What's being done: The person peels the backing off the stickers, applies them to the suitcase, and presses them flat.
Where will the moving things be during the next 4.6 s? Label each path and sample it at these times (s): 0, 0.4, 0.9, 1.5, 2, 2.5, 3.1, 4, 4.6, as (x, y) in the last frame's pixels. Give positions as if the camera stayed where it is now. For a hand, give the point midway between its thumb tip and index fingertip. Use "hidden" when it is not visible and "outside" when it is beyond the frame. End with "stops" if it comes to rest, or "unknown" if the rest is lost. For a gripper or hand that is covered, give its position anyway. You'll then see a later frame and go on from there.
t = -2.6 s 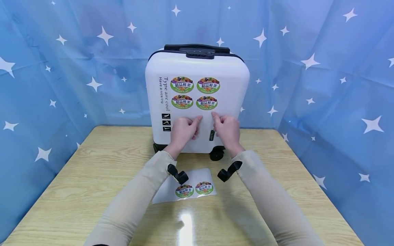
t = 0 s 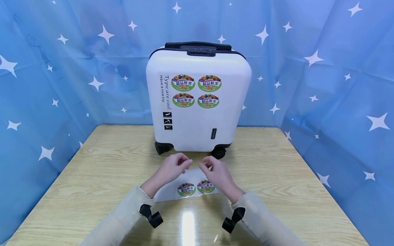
white sticker backing sheet: (185, 183) (185, 183) (185, 183) (186, 182) (185, 183) (185, 182) (187, 174) (192, 172) (192, 176)
oval fruit sticker: (187, 190) (187, 190) (186, 189) (189, 189) (187, 189) (185, 190) (186, 181) (190, 175) (189, 180)
oval fruit sticker: (206, 187) (206, 187) hidden hidden hidden hidden hidden (212, 180) (206, 185)
left hand: (195, 162) (187, 175) (172, 184) (171, 186) (176, 188) (177, 188) (177, 175) (182, 171) (186, 173)
right hand: (205, 164) (201, 173) (198, 183) (195, 193) (195, 196) (191, 192) (192, 183) (190, 176) (190, 176)

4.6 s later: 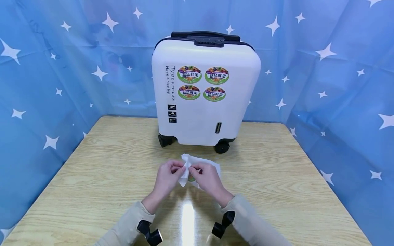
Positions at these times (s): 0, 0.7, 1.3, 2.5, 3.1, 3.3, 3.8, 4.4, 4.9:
white sticker backing sheet: (196, 170) (194, 169) (194, 168) (194, 168) (202, 164) (202, 163) stops
oval fruit sticker: (193, 175) (194, 176) (193, 174) (194, 174) (199, 170) (200, 170) (204, 172) (209, 170) (210, 170)
oval fruit sticker: (210, 180) (203, 185) (204, 184) hidden (222, 177) (223, 175) hidden hidden (219, 176)
right hand: (194, 170) (196, 168) (195, 167) (197, 168) (200, 171) (201, 171) (210, 173) (219, 171) (222, 171)

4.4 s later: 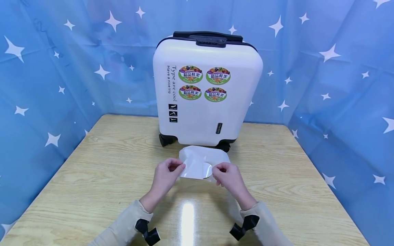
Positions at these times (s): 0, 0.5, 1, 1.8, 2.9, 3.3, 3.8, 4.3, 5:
white sticker backing sheet: (201, 162) (200, 162) (198, 162) (195, 174) (196, 180) stops
oval fruit sticker: (209, 171) (210, 171) (213, 169) (217, 165) (204, 160) (201, 157) (200, 156) (199, 150) (196, 143)
oval fruit sticker: hidden (219, 177) (219, 175) (213, 186) (215, 191) stops
left hand: (188, 165) (187, 165) (183, 164) (181, 169) (202, 165) (205, 165) (201, 162) (197, 154) (193, 147)
right hand: (219, 172) (222, 172) (228, 171) (230, 167) (218, 162) (214, 158) (209, 159) (213, 151) (210, 148)

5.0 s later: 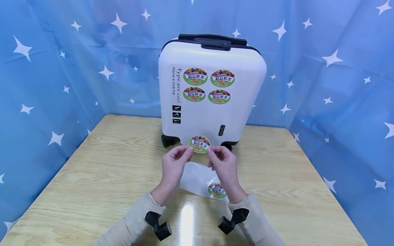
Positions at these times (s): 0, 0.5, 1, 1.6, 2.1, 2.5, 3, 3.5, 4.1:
oval fruit sticker: (199, 144) (196, 143) (197, 144) (197, 137) (197, 130) (196, 126) (194, 120) (193, 116) (193, 112)
left hand: (196, 148) (192, 146) (192, 142) (192, 137) (191, 130) (191, 126) (189, 120) (188, 116) (189, 113)
right hand: (213, 149) (211, 150) (212, 150) (213, 142) (211, 134) (211, 129) (209, 122) (208, 118) (207, 114)

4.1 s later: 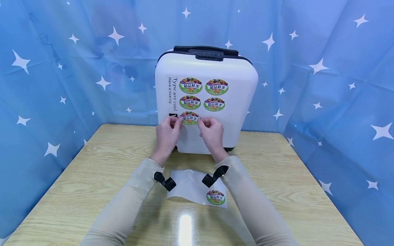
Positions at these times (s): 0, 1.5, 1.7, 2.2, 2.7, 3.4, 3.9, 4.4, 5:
left hand: (186, 120) (189, 125) (189, 128) (185, 122) (184, 128) (195, 145) (202, 165) (200, 191) (195, 194)
right hand: (203, 121) (197, 126) (197, 130) (202, 123) (202, 131) (207, 145) (214, 155) (219, 170) (222, 178)

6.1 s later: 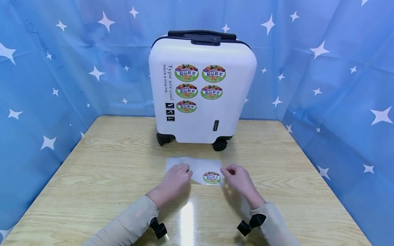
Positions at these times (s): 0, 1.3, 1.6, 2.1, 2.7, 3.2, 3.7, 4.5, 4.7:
white sticker backing sheet: (194, 171) (192, 153) (186, 152) (188, 153) (191, 157) (194, 161) (199, 164) (199, 168) (199, 169)
oval fruit sticker: (212, 178) (204, 158) (196, 159) (195, 161) (196, 165) (196, 165) (195, 166) (189, 161) (189, 161)
left hand: (190, 175) (198, 168) (202, 166) (202, 168) (201, 169) (199, 168) (196, 167) (189, 163) (189, 162)
right hand: (227, 172) (217, 164) (209, 165) (205, 167) (207, 169) (212, 172) (220, 175) (225, 181) (227, 182)

